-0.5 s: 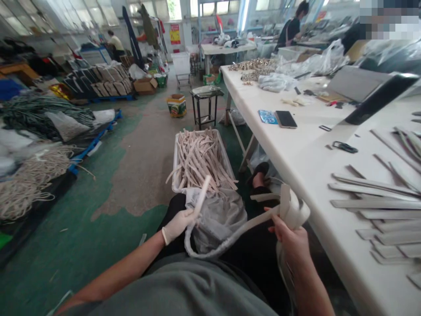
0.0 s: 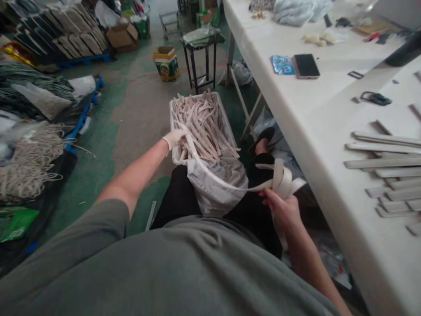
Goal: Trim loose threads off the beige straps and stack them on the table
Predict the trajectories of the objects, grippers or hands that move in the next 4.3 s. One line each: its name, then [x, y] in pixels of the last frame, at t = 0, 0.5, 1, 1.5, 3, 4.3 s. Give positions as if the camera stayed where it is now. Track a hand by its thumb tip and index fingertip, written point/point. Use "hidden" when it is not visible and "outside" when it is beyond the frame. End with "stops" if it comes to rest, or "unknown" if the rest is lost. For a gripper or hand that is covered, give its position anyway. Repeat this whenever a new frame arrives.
bunch of beige straps: [283, 183] [277, 177] [281, 178] [229, 185] [223, 200] [228, 188]
clear plastic sleeve: hidden hidden hidden [212, 197] [186, 182] [177, 183]
right hand: [263, 188]/[261, 193] [262, 178]/[258, 181] [266, 180]/[262, 183] [220, 187]/[217, 186] [213, 212]/[216, 226] [211, 202]/[217, 199]

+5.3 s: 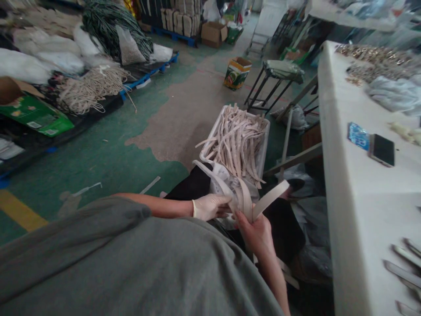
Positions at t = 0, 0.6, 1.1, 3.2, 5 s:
bunch of beige straps: [253, 207] [297, 227] [274, 215] [339, 239] [297, 253]
beige strap: [229, 197] [232, 199] [239, 213] [283, 229] [243, 149]
clear plastic sleeve: [212, 176] [217, 179] [223, 185] hidden hidden
left hand: [233, 195]/[232, 201] [226, 186]/[228, 192] [235, 200]/[236, 207] unknown
right hand: [238, 212]/[241, 215] [272, 225]/[271, 222] [241, 221]/[242, 210] [307, 227]/[295, 218] [277, 242]/[272, 239]

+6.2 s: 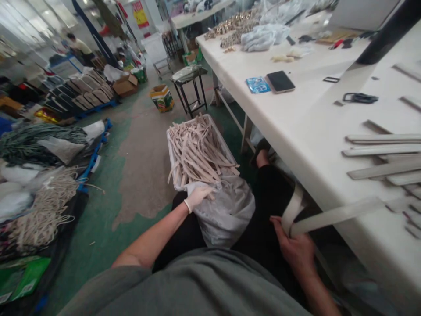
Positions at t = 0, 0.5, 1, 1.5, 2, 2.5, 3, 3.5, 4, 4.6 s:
bunch of beige straps: [294, 215] [234, 203] [252, 176] [251, 178] [255, 176] [257, 173] [252, 197] [229, 222] [243, 231] [221, 220]
beige strap: hidden hidden hidden hidden hidden hidden hidden hidden [216, 261] [214, 235]
clear plastic sleeve: hidden [218, 218] [222, 210] [223, 213] [229, 212] [231, 215] [131, 178] [182, 212] [175, 211] [176, 211]
left hand: [215, 190]/[217, 197] [218, 225]/[224, 224] [209, 233]/[211, 232] [223, 250]/[216, 243] [227, 249]/[224, 242] [225, 258]/[223, 260] [100, 169]/[105, 168] [194, 214]/[197, 216] [193, 210]/[192, 213] [185, 207]/[190, 209]
right hand: [274, 223]/[273, 220] [218, 212]/[215, 215] [229, 181]/[233, 184] [230, 182]/[234, 188] [235, 179]/[238, 184] [236, 176]/[240, 181] [242, 203]/[233, 201] [221, 238]/[218, 246] [236, 221]/[233, 224] [210, 232]/[217, 247]

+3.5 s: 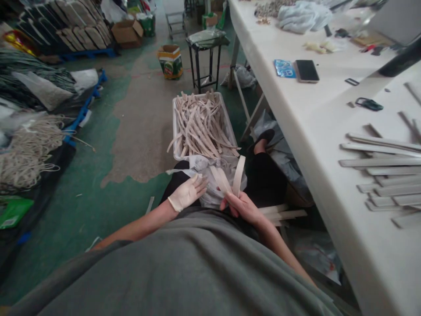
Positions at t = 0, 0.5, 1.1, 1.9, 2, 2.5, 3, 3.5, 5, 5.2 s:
bunch of beige straps: [233, 183] [242, 192] [225, 181] [222, 184] [218, 179] [210, 173] [218, 177] [219, 171] [222, 176] [221, 178]
beige strap: hidden [214, 211] [216, 192] [209, 194] [209, 194] [199, 187] [201, 185] [200, 179] [202, 184] [198, 187]
clear plastic sleeve: [187, 172] [184, 168] [183, 169] [186, 173] [186, 174] [175, 166] [169, 169] [170, 160] [181, 174] [180, 178]
left hand: [198, 176]/[201, 177] [200, 170]/[198, 173] [192, 167]/[196, 170] [200, 179]/[199, 181] [202, 182]/[201, 183] [193, 177]/[195, 180] [186, 171]/[187, 174] [181, 164]/[184, 164] [196, 180]/[194, 181] [200, 185]/[198, 188]
right hand: [225, 192]/[218, 201] [239, 183]/[233, 187] [214, 189]/[216, 202] [211, 197]/[212, 202] [206, 192]/[209, 199] [202, 189]/[207, 196] [205, 190]/[210, 196] [206, 184]/[211, 189] [212, 191]/[224, 203] [213, 193]/[224, 202]

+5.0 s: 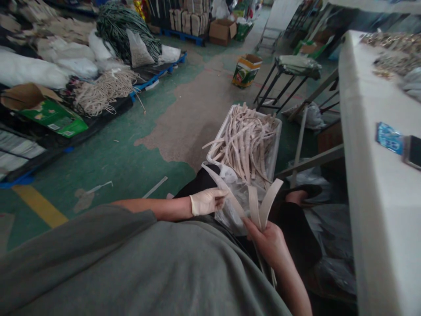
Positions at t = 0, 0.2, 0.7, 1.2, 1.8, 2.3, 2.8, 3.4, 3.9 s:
bunch of beige straps: [261, 209] [258, 210] [262, 214] [257, 215] [282, 226] [305, 241] [320, 247] [320, 219] [335, 240]
beige strap: [234, 202] [227, 201] [233, 204] [230, 201] [241, 216] [243, 220] [240, 235] [270, 223] [276, 226]
clear plastic sleeve: [217, 180] [213, 182] [215, 180] [221, 187] [229, 192] [231, 204] [230, 216] [265, 233] [261, 226]
left hand: [229, 194]/[225, 194] [229, 201]/[225, 202] [234, 201]/[229, 200] [239, 210]/[234, 208] [234, 203]/[234, 204] [224, 178]/[231, 184] [246, 176]/[249, 175] [269, 226]/[273, 211] [269, 241]/[255, 235]
right hand: [243, 217]/[248, 235] [244, 219]/[247, 234] [242, 218]/[245, 235] [242, 223]/[243, 234] [248, 225]/[246, 221] [273, 237]/[265, 239] [292, 236]/[288, 238] [286, 206]/[279, 208] [298, 226]/[287, 221]

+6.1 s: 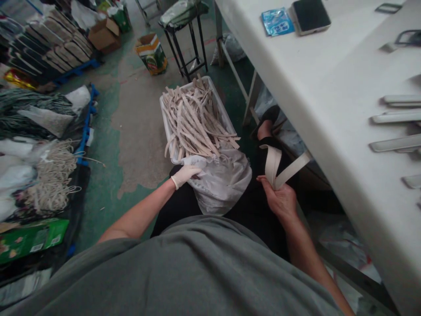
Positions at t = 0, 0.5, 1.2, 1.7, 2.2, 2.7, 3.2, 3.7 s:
bunch of beige straps: [276, 172] [217, 194] [230, 182] [240, 186] [224, 206] [242, 215] [206, 183] [232, 192]
clear plastic sleeve: hidden [200, 192] [210, 197] [76, 139] [183, 179] [178, 176] [174, 179] [177, 177]
beige strap: hidden hidden hidden hidden hidden [214, 217] [209, 216] [213, 206]
left hand: [202, 170]/[201, 175] [195, 206]/[200, 204] [214, 208]/[215, 210] [26, 125]/[41, 113] [196, 185]/[200, 186] [190, 177]/[191, 178] [190, 182]/[195, 185] [186, 178]/[189, 182]
right hand: [263, 178]/[260, 178] [203, 189]/[201, 204] [212, 193]/[219, 209] [230, 197]/[225, 195] [216, 224]/[214, 223] [235, 222]/[237, 225] [193, 202]/[199, 203] [216, 219]/[222, 221]

